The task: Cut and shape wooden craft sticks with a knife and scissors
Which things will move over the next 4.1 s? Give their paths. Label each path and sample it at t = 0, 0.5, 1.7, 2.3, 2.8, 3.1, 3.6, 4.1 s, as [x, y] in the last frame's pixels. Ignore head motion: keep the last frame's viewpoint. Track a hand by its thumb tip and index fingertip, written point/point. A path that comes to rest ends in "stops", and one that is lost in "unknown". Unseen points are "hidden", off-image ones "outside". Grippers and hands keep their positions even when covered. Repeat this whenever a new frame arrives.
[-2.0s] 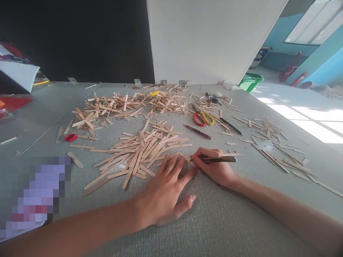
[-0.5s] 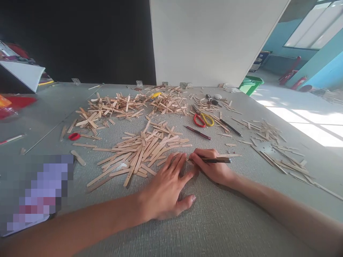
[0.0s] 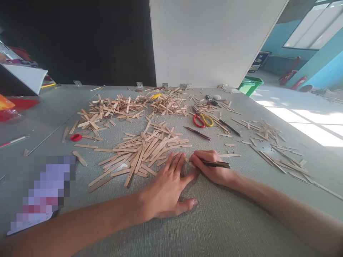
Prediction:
right hand: [191, 157]/[201, 168] [192, 157]/[201, 169] [189, 156]/[194, 166] [189, 156]/[196, 165] [189, 156]/[194, 165] [190, 155]/[198, 165] [191, 154]/[201, 165] [192, 155]/[204, 165]

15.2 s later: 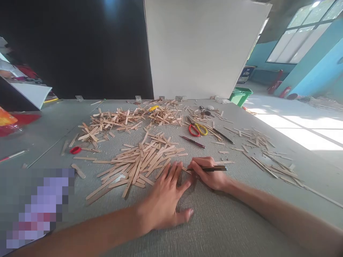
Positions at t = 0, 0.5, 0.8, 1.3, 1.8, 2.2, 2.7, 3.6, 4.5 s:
wooden craft stick: [185, 170] [185, 173] [185, 176] [188, 179] [195, 182] [192, 175] [185, 172] stops
left hand: [193, 215]/[192, 180] [193, 214]/[192, 177] [193, 213]/[185, 182] [194, 214]/[191, 188] [188, 202]/[197, 197] [192, 209]/[195, 191] [185, 201]/[189, 182] stops
right hand: [190, 163]/[196, 175] [195, 156]/[194, 168] [193, 159]/[194, 171] [193, 160]/[194, 172] [194, 160]/[195, 171] [196, 157]/[196, 168] [187, 166]/[190, 171] stops

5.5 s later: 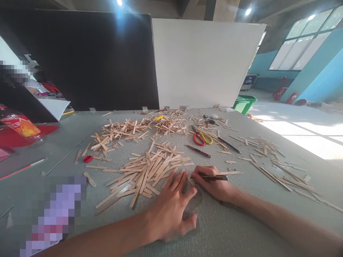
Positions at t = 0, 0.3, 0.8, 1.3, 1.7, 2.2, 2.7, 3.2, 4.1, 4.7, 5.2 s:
dark craft knife: [210, 177] [209, 178] [209, 178] [208, 178] [208, 177] [208, 179] [209, 176] [209, 180] [212, 181] [212, 180] [223, 171]
left hand: [192, 219]/[196, 192] [193, 219]/[196, 193] [193, 218]/[196, 193] [193, 220]/[196, 192] [196, 220]/[197, 191] [199, 220]/[197, 192] [199, 220]/[198, 192] [197, 219]/[198, 193] [199, 218]/[198, 192] [195, 220]/[200, 190] [194, 220]/[198, 187]
right hand: [191, 175]/[199, 183] [192, 176]/[199, 184] [192, 176]/[198, 183] [191, 175]/[198, 183] [192, 176]/[197, 183] [192, 176]/[198, 184] [193, 176]/[199, 183] [193, 176]/[202, 186] [195, 175]/[203, 187] [197, 173]/[202, 186] [205, 163]/[210, 173]

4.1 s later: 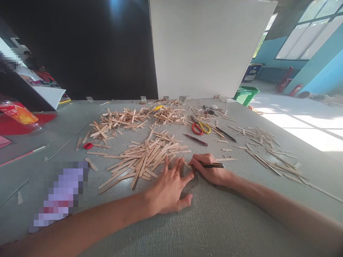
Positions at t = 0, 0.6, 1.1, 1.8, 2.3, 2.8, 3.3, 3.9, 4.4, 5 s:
dark craft knife: [206, 165] [207, 164] [217, 154] [210, 147] [206, 166] [205, 181] stops
wooden craft stick: [188, 166] [188, 167] [187, 166] [179, 173] [176, 163] [183, 179] [184, 178] stops
left hand: [194, 197]/[193, 175] [190, 198]/[195, 174] [189, 198]/[194, 171] [168, 170]/[170, 174] [173, 168]/[175, 166] [177, 173]/[172, 178] stops
right hand: [191, 160]/[198, 170] [192, 158]/[198, 169] [200, 147]/[205, 157] [211, 145]/[203, 150] [212, 170]/[202, 170] [211, 186]/[200, 180] [212, 189]/[200, 178] [214, 189]/[200, 176] [212, 189]/[199, 177] [207, 186]/[201, 183]

